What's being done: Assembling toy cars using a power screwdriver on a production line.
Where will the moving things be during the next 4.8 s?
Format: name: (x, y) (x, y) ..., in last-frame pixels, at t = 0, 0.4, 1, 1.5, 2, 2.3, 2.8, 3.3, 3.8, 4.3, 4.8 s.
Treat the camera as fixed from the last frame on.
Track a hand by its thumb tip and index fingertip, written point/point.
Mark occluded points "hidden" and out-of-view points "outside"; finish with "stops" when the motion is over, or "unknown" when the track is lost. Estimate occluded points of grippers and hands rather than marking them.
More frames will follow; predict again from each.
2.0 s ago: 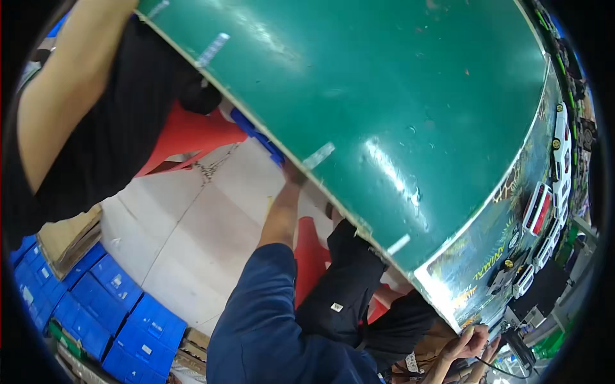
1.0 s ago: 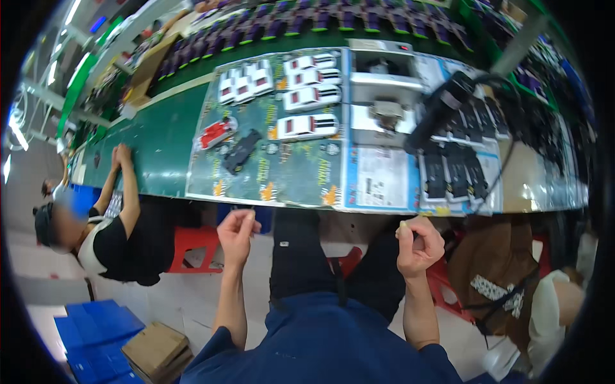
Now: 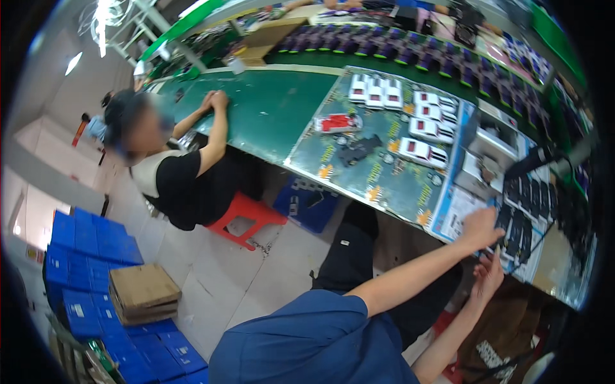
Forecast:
black power screwdriver: (529, 163) (529, 163) (530, 169) (539, 177) (524, 151) (525, 152) (510, 178) (503, 177) (505, 187) (527, 168) (516, 198)
white toy car with black underside: (504, 226) (505, 222) (425, 202) (431, 210) (437, 209) (438, 210) (438, 211) (438, 212) (439, 213) (439, 201) (437, 197)
left hand: (499, 231)/(490, 218) (500, 232)/(490, 215) (429, 198)/(434, 196) (436, 203)/(439, 199) (441, 206)/(443, 200) (442, 207)/(445, 200) (443, 210)/(448, 202) (442, 214)/(448, 206) (443, 215)/(448, 208) (435, 214)/(444, 192) (436, 212)/(441, 189)
right hand: (498, 251)/(490, 254) (498, 254)/(492, 253) (524, 165)/(534, 162) (564, 186)/(538, 154) (513, 133)/(510, 124) (508, 129)/(508, 136) (507, 166)/(500, 166) (472, 175)/(476, 177) (485, 187)/(484, 182) (518, 147)/(516, 150) (527, 181)/(510, 184)

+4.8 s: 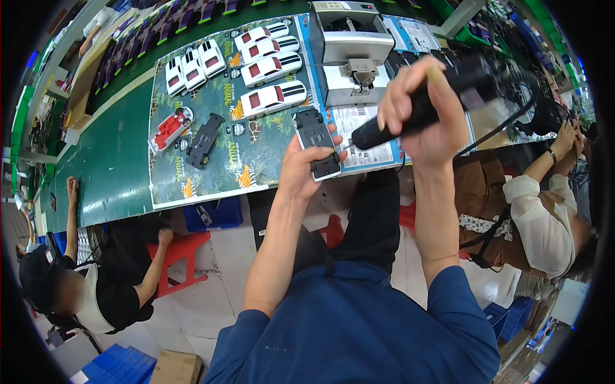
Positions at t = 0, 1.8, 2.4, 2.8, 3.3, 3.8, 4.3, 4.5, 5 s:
black power screwdriver: (428, 104) (403, 155) (375, 143) (376, 133) (494, 188) (535, 204) (525, 191) (511, 164) (449, 65)
white toy car with black underside: (317, 144) (92, 230) (99, 200) (79, 209) (52, 212) stops
white toy car with black underside: (440, 115) (440, 115) (440, 115) (440, 115) (440, 115) (442, 121) (428, 142) (378, 142) (306, 163)
left hand: (328, 153)/(320, 123) (164, 197)/(154, 159) (134, 169)/(134, 166) (109, 183)/(104, 172) (324, 153)/(326, 140) (432, 119)/(407, 112) (403, 149)/(401, 133) (369, 154)/(362, 134) (315, 143)/(323, 139)
right hand: (433, 73)/(407, 85) (445, 157)/(416, 140) (430, 106)/(391, 113) (416, 107)/(382, 106) (509, 209)/(485, 182) (533, 235)/(524, 201) (535, 216)/(519, 185) (533, 178)/(511, 150) (467, 40)/(443, 40)

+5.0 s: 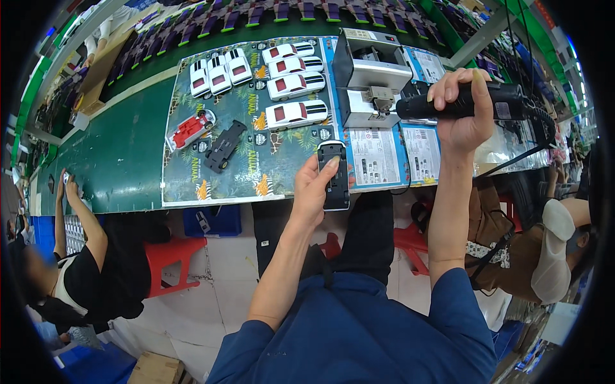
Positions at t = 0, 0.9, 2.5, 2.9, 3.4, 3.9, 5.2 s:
black power screwdriver: (463, 102) (448, 91) (396, 121) (416, 124) (435, 86) (444, 146) (440, 171)
white toy car with black underside: (333, 176) (345, 177) (341, 181) (349, 180) (341, 182) (337, 175) (349, 174)
left hand: (334, 160)/(340, 157) (333, 167)/(340, 166) (344, 168)/(346, 162) (341, 162)/(341, 155) (330, 186)/(327, 151) (336, 177)/(328, 144) (342, 173)/(345, 152)
right hand: (480, 82)/(460, 80) (433, 69)/(436, 72) (356, 140)/(364, 134) (395, 121)/(389, 119) (406, 64)/(409, 70) (453, 125)/(429, 129) (422, 198)/(403, 177)

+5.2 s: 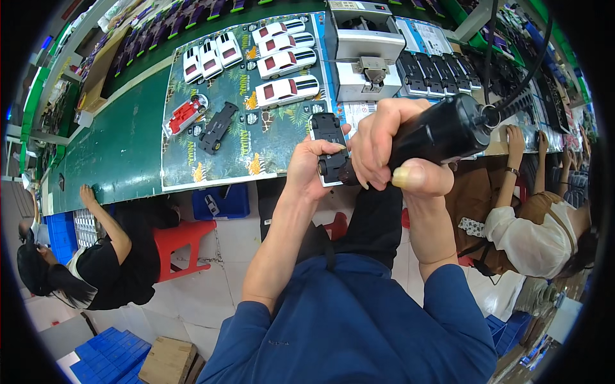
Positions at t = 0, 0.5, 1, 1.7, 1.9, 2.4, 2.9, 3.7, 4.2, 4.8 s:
black power screwdriver: (423, 139) (401, 153) (418, 148) (453, 167) (497, 183) (522, 196) (499, 136) (400, 54) (395, 89) (385, 97)
white toy car with black underside: (330, 148) (285, 150) (136, 163) (108, 172) stops
white toy car with black underside: (454, 117) (454, 117) (454, 117) (454, 117) (454, 117) (462, 128) (366, 141) (321, 149) (325, 154) (325, 157)
left hand: (334, 149)/(338, 127) (320, 140)/(321, 124) (170, 169)/(151, 139) (203, 134)/(179, 116) (382, 124)/(375, 104) (461, 141)/(445, 120) (369, 138)/(370, 124) (327, 134)/(331, 129) (335, 140)/(337, 130) (338, 144)/(341, 136)
right hand: (398, 170)/(382, 147) (410, 187)/(385, 162) (447, 167)/(427, 143) (466, 191)/(446, 162) (499, 221)/(480, 170) (515, 218)/(503, 181) (502, 123)/(500, 113) (381, 29)/(385, 38) (356, 75)/(367, 77) (331, 112)/(346, 106)

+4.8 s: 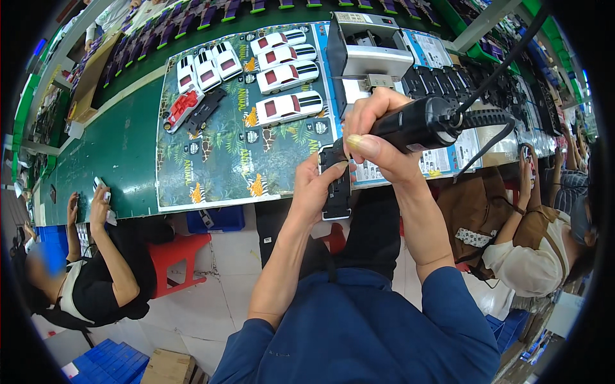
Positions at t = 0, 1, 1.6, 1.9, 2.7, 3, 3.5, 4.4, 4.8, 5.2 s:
black power screwdriver: (404, 128) (444, 79) (444, 152) (429, 157) (434, 178) (445, 204) (463, 214) (536, 240) (522, 209) (418, 71)
white toy car with black underside: (335, 182) (323, 186) (326, 170) (329, 172) (332, 179) (255, 165) (77, 194) stops
white toy car with black underside: hidden hidden hidden hidden hidden hidden (425, 145) (469, 167) (414, 184) (293, 189)
left hand: (343, 164)/(345, 155) (326, 186)/(321, 159) (333, 175)/(323, 142) (335, 173)/(328, 143) (339, 172)/(339, 152) (285, 172)/(266, 139) (181, 180)/(159, 145) (436, 167)/(427, 151) (381, 175)/(372, 154) (296, 160)/(299, 152)
right hand: (348, 142)/(362, 135) (418, 54)/(422, 59) (450, 134)/(428, 131) (391, 161)/(394, 157) (410, 212)/(399, 192) (456, 242)/(446, 206) (471, 251)/(461, 221) (527, 277)/(526, 249) (537, 220)/(530, 194) (399, 46)/(406, 46)

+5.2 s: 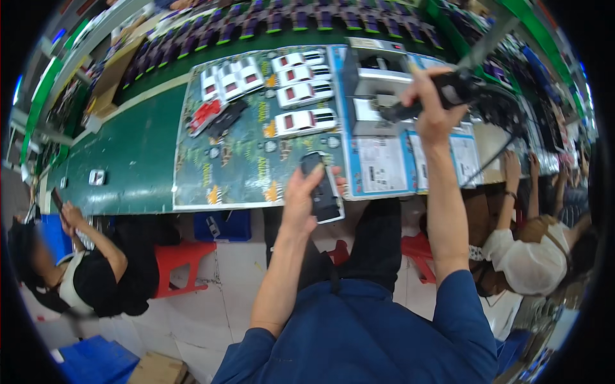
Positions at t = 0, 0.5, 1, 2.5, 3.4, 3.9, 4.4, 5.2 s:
black power screwdriver: (432, 96) (446, 97) (442, 90) (407, 146) (456, 119) (452, 100) (433, 84) (408, 157)
white toy car with black underside: (322, 187) (323, 187) (327, 184) (346, 192) (323, 185) (340, 177) stops
left hand: (322, 169)/(325, 162) (346, 160)/(348, 155) (355, 163)/(352, 156) (376, 179)/(373, 169) (349, 185)/(341, 163) (337, 184)/(328, 158) (332, 182)/(325, 156) (338, 171)/(336, 154)
right hand: (417, 74)/(423, 75) (445, 76)/(438, 76) (442, 70)/(434, 68) (411, 145)/(408, 138) (469, 101)/(459, 103) (429, 80)/(431, 84) (409, 57)/(411, 80) (372, 161)/(374, 160)

